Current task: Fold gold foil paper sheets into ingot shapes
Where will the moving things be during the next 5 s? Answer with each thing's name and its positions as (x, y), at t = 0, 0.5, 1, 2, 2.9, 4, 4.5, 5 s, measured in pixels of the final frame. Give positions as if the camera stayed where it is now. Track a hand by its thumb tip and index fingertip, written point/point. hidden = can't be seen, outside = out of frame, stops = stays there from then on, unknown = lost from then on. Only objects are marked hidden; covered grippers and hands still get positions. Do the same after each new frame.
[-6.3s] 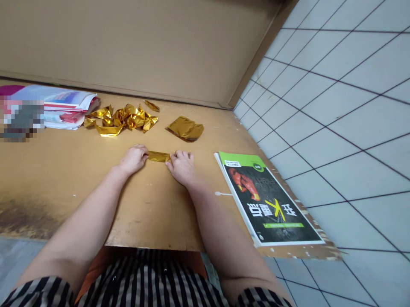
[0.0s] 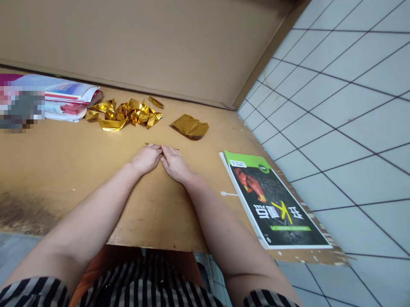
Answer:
left hand: (159, 155)/(163, 155) (165, 154)/(168, 152) (158, 154)/(157, 149) (156, 153)/(156, 152) (154, 155)/(154, 150) (153, 153)/(152, 153) (150, 144)/(153, 146) (163, 153)/(164, 149)
right hand: (161, 157)/(158, 147) (169, 157)/(166, 146) (170, 156)/(167, 147) (166, 155)/(161, 147) (166, 157)/(162, 148) (166, 153)/(162, 147) (171, 147)/(167, 142) (170, 149)/(168, 143)

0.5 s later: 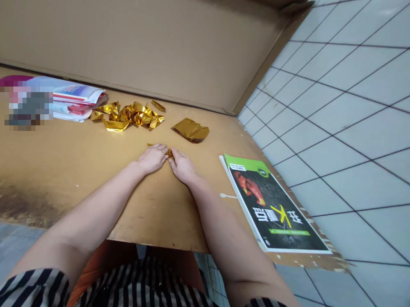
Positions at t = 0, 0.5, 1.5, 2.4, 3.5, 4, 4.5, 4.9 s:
folded gold foil paper: (168, 153) (165, 151) (163, 152) (162, 151) (162, 151) (164, 147) (168, 149) (161, 149)
left hand: (167, 155)/(169, 153) (159, 155)/(158, 150) (158, 154)/(157, 153) (155, 155)/(156, 151) (155, 154)/(154, 153) (152, 145)/(154, 147) (164, 154)/(166, 151) (166, 160)/(167, 148)
right hand: (170, 158)/(167, 148) (171, 158)/(168, 149) (167, 156)/(162, 149) (167, 158)/(163, 149) (167, 154)/(164, 149) (172, 148)/(169, 144) (171, 151)/(169, 145) (155, 155)/(157, 145)

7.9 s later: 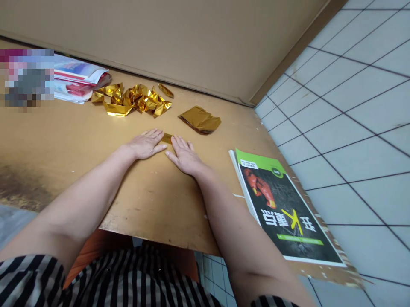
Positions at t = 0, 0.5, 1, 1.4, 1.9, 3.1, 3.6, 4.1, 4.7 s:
right hand: (164, 150)/(169, 138) (152, 146)/(160, 134) (162, 151)/(168, 137) (161, 151)/(168, 137) (155, 143)/(162, 133) (161, 149)/(167, 136) (170, 149)/(174, 138) (169, 146)/(174, 137) (160, 144)/(166, 135)

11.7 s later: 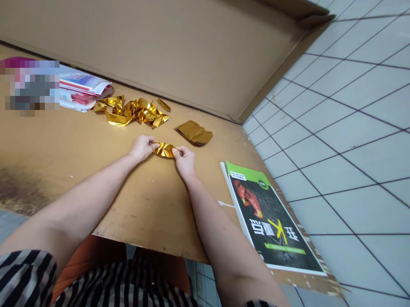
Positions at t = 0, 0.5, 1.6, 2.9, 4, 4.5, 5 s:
folded gold foil paper: (165, 150) (163, 147) (165, 148) (111, 104) stops
left hand: (159, 145)/(157, 148) (156, 141)/(155, 145) (156, 143)/(156, 146) (163, 149)/(164, 152) stops
right hand: (171, 148)/(172, 152) (171, 144)/(171, 148) (173, 146)/(173, 149) (184, 141)/(183, 138) (196, 145)/(192, 144) (196, 143)/(195, 143) (199, 137)/(197, 140)

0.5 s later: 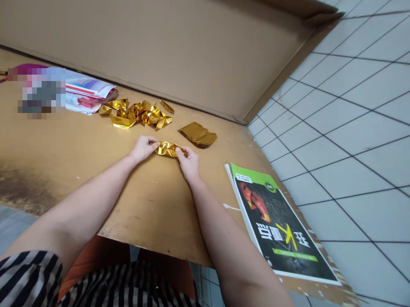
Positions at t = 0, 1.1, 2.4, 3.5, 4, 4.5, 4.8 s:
folded gold foil paper: (167, 149) (169, 151) (116, 107) stops
flat gold foil sheet: (198, 135) (198, 135) (199, 133) (199, 133) (198, 134) (197, 133) (191, 127)
left hand: (160, 144)/(159, 148) (160, 145)/(160, 148) (167, 151)/(168, 154) (167, 152)/(169, 155) (166, 152)/(169, 156) (166, 152)/(168, 155) (167, 140)/(163, 137)
right hand: (175, 147)/(175, 151) (177, 148)/(177, 152) (188, 143)/(187, 141) (200, 147)/(196, 146) (200, 145)/(199, 145) (203, 139)/(201, 142) (198, 130)/(202, 140)

